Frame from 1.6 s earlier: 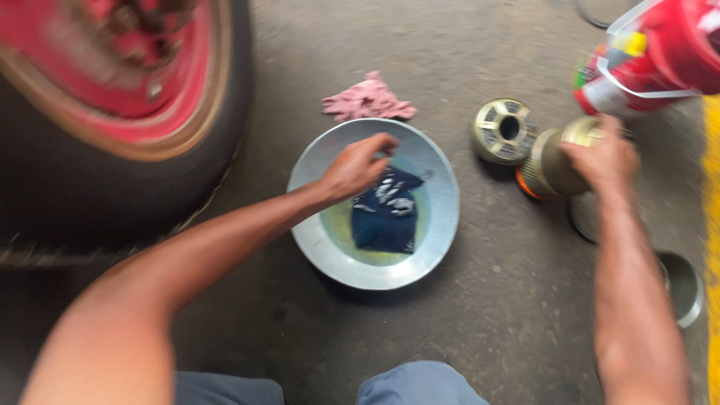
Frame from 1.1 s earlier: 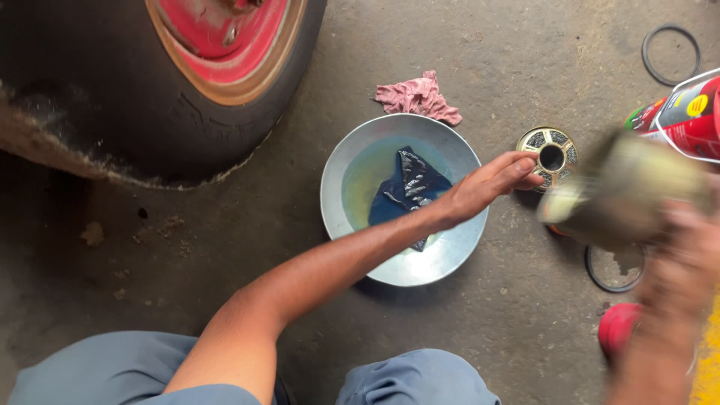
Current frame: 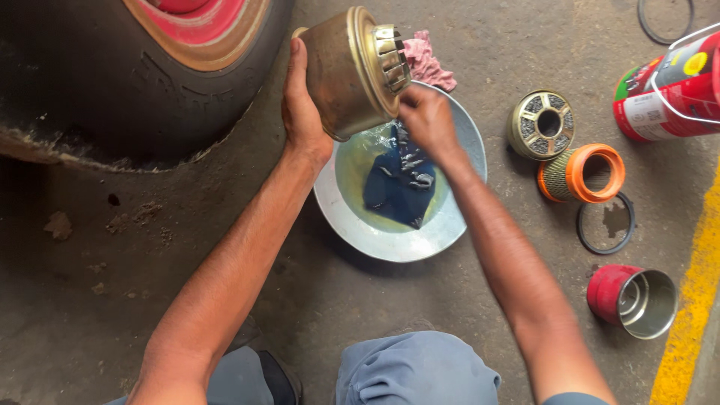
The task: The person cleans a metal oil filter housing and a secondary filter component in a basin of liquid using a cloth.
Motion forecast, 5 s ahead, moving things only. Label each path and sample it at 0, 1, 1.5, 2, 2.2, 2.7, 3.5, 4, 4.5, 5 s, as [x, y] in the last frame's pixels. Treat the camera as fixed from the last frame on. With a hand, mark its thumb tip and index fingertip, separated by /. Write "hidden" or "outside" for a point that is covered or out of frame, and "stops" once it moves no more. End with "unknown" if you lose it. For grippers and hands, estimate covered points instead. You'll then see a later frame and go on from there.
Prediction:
brass metal filter housing: [351, 72] [389, 117] [394, 134] [397, 174] [417, 170] [453, 144] [399, 133] [412, 126] [395, 98] [373, 92]
dark blue cloth: [399, 182] [402, 196] [399, 131] [401, 163] [444, 132] [454, 194] [422, 139] [431, 139] [417, 119] [425, 126]
round metal basin: [399, 172] [399, 172] [399, 172] [399, 172] [399, 172] [399, 172] [390, 165] [380, 156] [368, 138] [375, 132]
left hand: [290, 48]/[325, 38] [343, 86]/[372, 88] [376, 118]/[404, 128] [397, 122]/[402, 140] [422, 145]/[429, 152] [422, 97]/[441, 107] [337, 84]/[337, 81] [348, 66]/[347, 63] [402, 40]/[390, 52] [343, 87]/[348, 68]
right hand: [394, 103]/[393, 97] [415, 188]/[414, 179] [390, 145]/[399, 118] [411, 116]/[419, 98] [433, 113]/[430, 132] [470, 144]/[446, 129] [415, 105]/[424, 111] [426, 103]/[439, 117] [407, 98]/[418, 92] [413, 118]/[419, 109]

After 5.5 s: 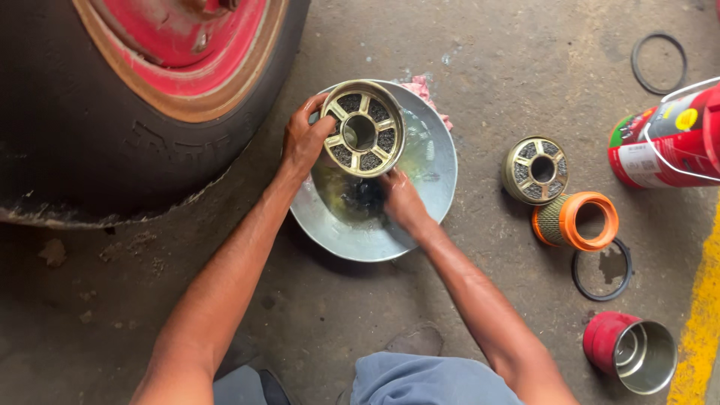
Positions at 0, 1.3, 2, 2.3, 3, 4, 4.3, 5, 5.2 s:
brass metal filter housing: [360, 129] [379, 146] [370, 159] [368, 159] [379, 140] [350, 136] [348, 133] [353, 138] [355, 140]
dark blue cloth: [366, 194] [352, 118] [384, 155] [386, 143] [385, 168] [370, 190] [385, 190] [373, 110] [368, 102]
left hand: [329, 121]/[333, 98] [343, 128]/[352, 121] [360, 131]/[356, 114] [350, 142]/[355, 116] [359, 142]/[367, 100] [322, 134]/[322, 117] [317, 135]/[320, 117] [323, 138]/[325, 118] [324, 137]/[327, 116]
right hand: [391, 193]/[379, 162] [343, 133]/[353, 120] [387, 165]/[386, 149] [387, 157]/[391, 140] [396, 155]/[410, 166] [368, 192]/[376, 166] [388, 179]/[386, 170] [378, 116]/[370, 113] [371, 111]/[384, 100]

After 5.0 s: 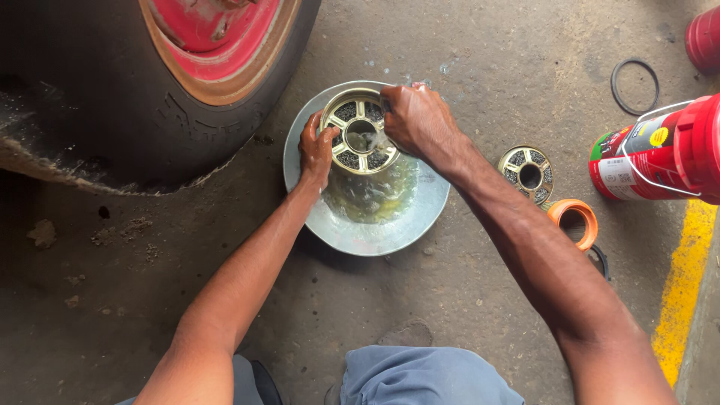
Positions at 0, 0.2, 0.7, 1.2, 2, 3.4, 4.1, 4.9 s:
brass metal filter housing: [360, 133] [362, 135] [373, 131] [377, 142] [351, 143] [365, 151] [355, 129] [360, 143]
dark blue cloth: [386, 104] [379, 98] [358, 163] [363, 141] [385, 178] [394, 100] [379, 191] [410, 128]
left hand: [332, 131]/[333, 112] [333, 129]/[335, 110] [346, 120]/[341, 101] [352, 123]/[347, 114] [331, 119]/[328, 110] [367, 156]/[374, 141] [375, 175]/[388, 139] [373, 179]/[391, 154]
right hand: [392, 109]/[382, 107] [382, 106]/[393, 97] [365, 177]/[364, 153] [360, 150]/[359, 135] [391, 178]/[392, 158] [403, 90]/[399, 93] [394, 189]/[388, 169] [400, 126]/[394, 114]

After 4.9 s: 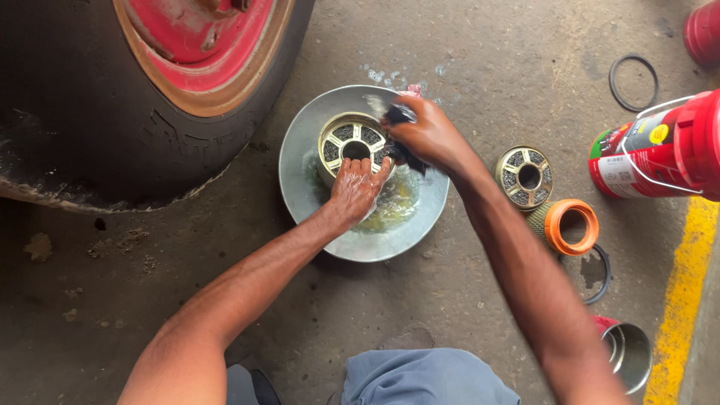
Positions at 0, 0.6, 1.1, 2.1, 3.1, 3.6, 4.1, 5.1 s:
brass metal filter housing: [354, 147] [355, 153] [355, 162] [349, 131] [358, 148] [347, 128] [350, 127] [352, 140]
dark blue cloth: [402, 133] [375, 106] [374, 213] [393, 200] [411, 95] [358, 194] [353, 190] [378, 95]
left hand: [368, 184]/[386, 158] [376, 187]/[387, 155] [384, 158]/[363, 137] [318, 133]/[316, 127] [329, 152]/[319, 141] [319, 140]/[310, 126] [322, 138]/[312, 125] [327, 149]/[315, 135]
right hand: [392, 131]/[386, 119] [382, 113]/[376, 111] [389, 208]/[390, 175] [402, 173]/[383, 176] [402, 93]/[408, 90] [373, 210]/[367, 179] [358, 195]/[364, 171] [386, 99]/[381, 103]

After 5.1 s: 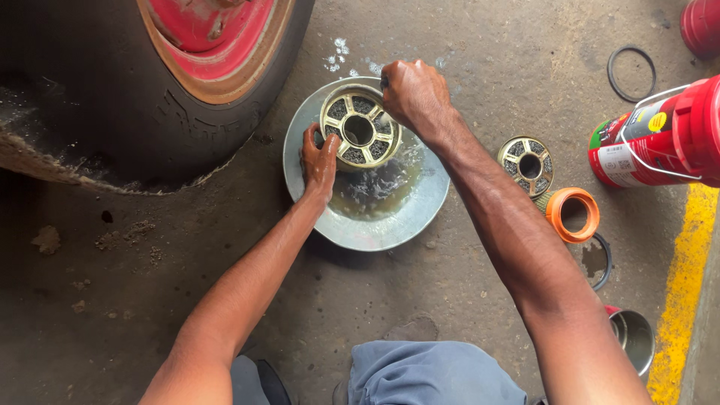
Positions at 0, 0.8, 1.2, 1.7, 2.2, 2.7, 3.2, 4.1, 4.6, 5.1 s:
brass metal filter housing: [359, 128] [359, 123] [361, 123] [351, 125] [364, 141] [364, 141] [352, 114] [356, 116] [355, 125] [356, 117]
dark blue cloth: [386, 82] [363, 188] [358, 186] [415, 169] [372, 81] [415, 79] [365, 183] [412, 148] [379, 107] [424, 116]
left hand: [335, 137]/[322, 124] [332, 131]/[313, 117] [335, 131]/[317, 120] [327, 136]/[314, 125] [337, 148]/[327, 138] [336, 150]/[324, 142] [328, 138]/[324, 123] [329, 134]/[310, 111] stops
right hand: [394, 85]/[389, 90] [387, 193]/[376, 164] [367, 184]/[377, 160] [421, 143]/[407, 141] [376, 81]/[373, 95] [403, 81]/[403, 81] [385, 180]/[370, 159] [406, 128]/[393, 126] [384, 111]/[370, 104] [421, 119]/[423, 110]

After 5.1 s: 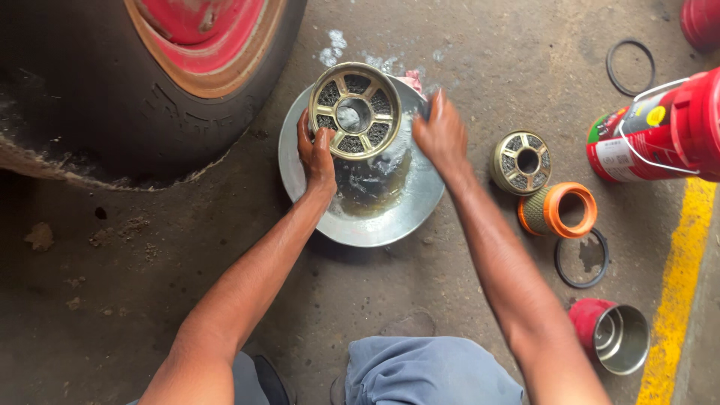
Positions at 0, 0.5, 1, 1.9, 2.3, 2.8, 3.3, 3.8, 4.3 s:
brass metal filter housing: [354, 113] [354, 113] [352, 109] [361, 117] [365, 117] [353, 116] [355, 111] [356, 120] [372, 148]
dark blue cloth: [423, 113] [365, 181] [363, 185] [356, 120] [390, 105] [351, 183] [351, 180] [410, 169] [346, 112]
left hand: [324, 131]/[309, 109] [320, 132]/[311, 107] [320, 128]/[312, 109] [336, 131]/[330, 111] [334, 129]/[326, 107] [318, 120]/[321, 112] [320, 113]/[323, 107] [322, 117]/[324, 111] [340, 121]/[347, 117]
right hand: [420, 116]/[423, 106] [375, 183]/[372, 154] [365, 172]/[369, 162] [358, 123]/[346, 117] [391, 99]/[387, 101] [371, 189]/[370, 160] [354, 180]/[365, 153] [421, 134]/[404, 137] [355, 107]/[346, 112]

